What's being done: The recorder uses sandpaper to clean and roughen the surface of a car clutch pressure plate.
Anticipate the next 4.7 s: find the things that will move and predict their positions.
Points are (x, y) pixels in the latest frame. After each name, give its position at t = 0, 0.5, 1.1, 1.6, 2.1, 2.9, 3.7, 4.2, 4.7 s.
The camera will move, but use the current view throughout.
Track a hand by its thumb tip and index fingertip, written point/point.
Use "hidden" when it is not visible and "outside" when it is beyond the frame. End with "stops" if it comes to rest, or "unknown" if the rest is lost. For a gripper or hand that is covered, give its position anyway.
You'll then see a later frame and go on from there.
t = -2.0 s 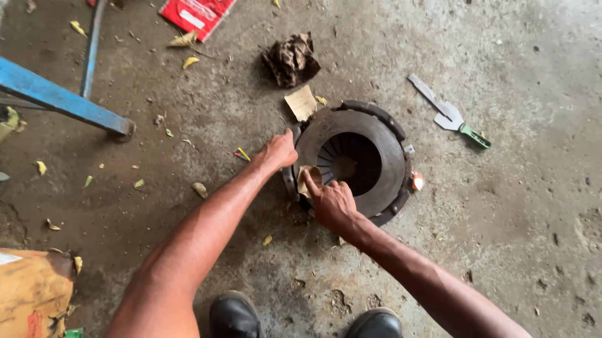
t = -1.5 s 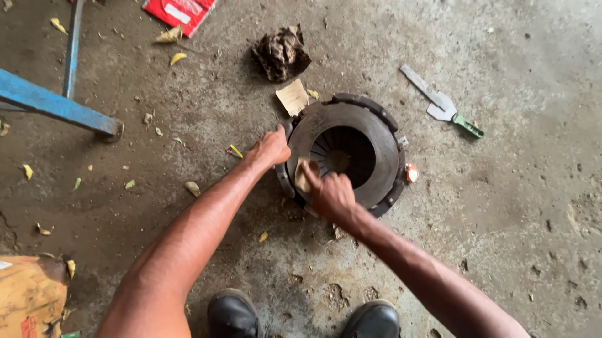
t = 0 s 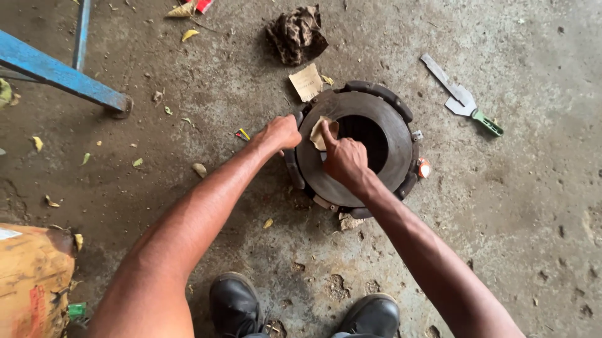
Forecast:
small red and tan sandpaper piece: (322, 132) (313, 147) (298, 167) (296, 165) (300, 153) (294, 165) (297, 161) (297, 168) (308, 152)
left hand: (290, 136)/(288, 134) (291, 125)/(292, 123) (289, 124)/(289, 124) (287, 124)/(291, 123) (290, 130)/(292, 128) (284, 128)/(285, 128) (286, 129)/(287, 126) (285, 130)/(285, 131) (291, 134)/(285, 133)
right hand: (333, 158)/(322, 119) (323, 169)/(310, 132) (318, 179)/(295, 153) (318, 177)/(290, 156) (321, 165)/(295, 141) (314, 175)/(290, 155) (314, 175)/(293, 147) (319, 183)/(295, 157) (329, 169)/(305, 142)

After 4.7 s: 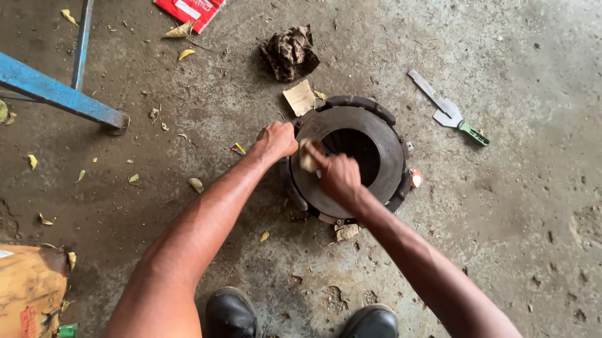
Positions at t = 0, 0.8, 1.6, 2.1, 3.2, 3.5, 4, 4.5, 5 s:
round metal clutch pressure plate: (346, 160) (356, 151) (364, 149) (364, 149) (364, 149) (364, 149) (363, 155) (365, 154) (357, 154)
small red and tan sandpaper piece: (309, 155) (380, 145) (369, 161) (364, 140) (380, 140) stops
dirty brown rag: (289, 54) (289, 54) (289, 54) (289, 54) (403, 44) (401, 123) (396, 111) (324, 162) (436, 122)
left hand: (292, 138)/(286, 137) (303, 156)/(292, 165) (349, 151)/(345, 148) (311, 70)/(311, 76) (400, 9)/(390, 8) (379, 107)/(386, 101) (322, 124)/(324, 99) (316, 119)/(318, 93) (326, 129)/(329, 94)
right hand: (328, 171)/(305, 145) (389, 159)/(382, 149) (377, 168)/(369, 166) (364, 146)/(366, 142) (406, 105)/(401, 93) (413, 120)/(406, 116) (395, 110)/(401, 103) (313, 181)/(312, 177) (420, 147)/(418, 139)

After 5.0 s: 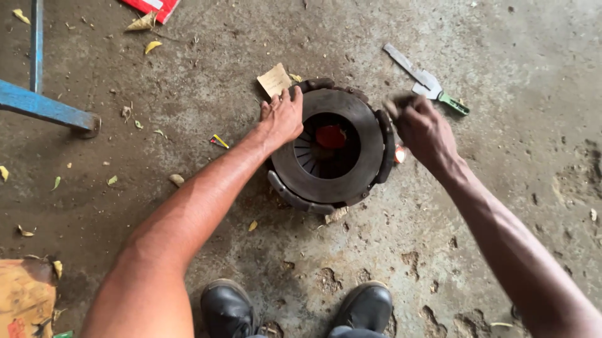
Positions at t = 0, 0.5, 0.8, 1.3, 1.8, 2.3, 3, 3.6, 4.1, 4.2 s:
small red and tan sandpaper piece: (330, 137) (330, 137) (330, 137) (330, 137) (330, 137) (330, 137) (330, 137) (330, 137) (363, 134) (362, 135)
dirty brown rag: (402, 106) (318, 90) (381, 122) (351, 144) (350, 113) (283, 116) (374, 171) (392, 154) (421, 130) (428, 133)
left hand: (295, 122)/(294, 86) (298, 112)/(292, 79) (304, 119)/(300, 80) (299, 112)/(297, 82) (281, 99)/(273, 97) (270, 102)/(273, 93) (298, 116)/(288, 88) (341, 134)/(342, 118) (343, 145)/(343, 134) (338, 145)/(340, 136)
right hand: (389, 133)/(385, 125) (312, 128)/(308, 116) (374, 127)/(376, 109) (359, 136)/(355, 137) (359, 98)/(366, 93) (261, 138)/(260, 123) (370, 197)/(366, 186) (400, 153)/(398, 143) (426, 139)/(437, 122) (417, 140)/(426, 127)

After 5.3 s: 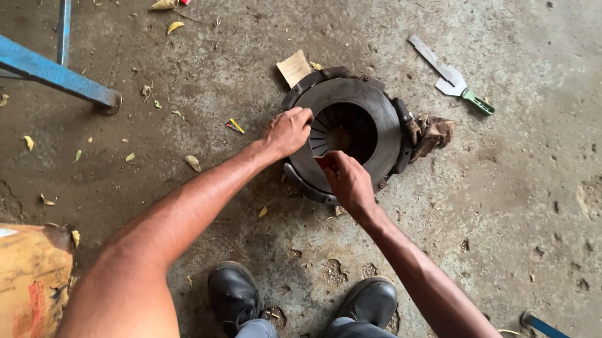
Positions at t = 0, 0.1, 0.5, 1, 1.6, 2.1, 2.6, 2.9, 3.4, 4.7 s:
round metal clutch pressure plate: (345, 133) (345, 134) (341, 139) (340, 141) (338, 145) (337, 142) (338, 147) (338, 152) stops
small red and tan sandpaper piece: (325, 161) (313, 166) (305, 171) (290, 147) (290, 160) (287, 129) (300, 99) (292, 125) (314, 109) (299, 119)
left hand: (308, 124)/(306, 121) (303, 125)/(303, 121) (280, 114)/(282, 97) (278, 113)/(278, 105) (284, 109)/(284, 101) (275, 119)/(270, 125) (279, 111)/(272, 112) (285, 116)/(279, 111) (282, 114)/(282, 108) (291, 111)/(297, 106)
right hand: (326, 169)/(325, 158) (318, 174)/(317, 164) (316, 181)/(305, 175) (304, 178)/(291, 152) (306, 190)/(291, 164) (308, 152)/(290, 130) (320, 132)/(306, 101) (311, 155)/(289, 130) (330, 138)/(318, 112) (314, 146)/(296, 123)

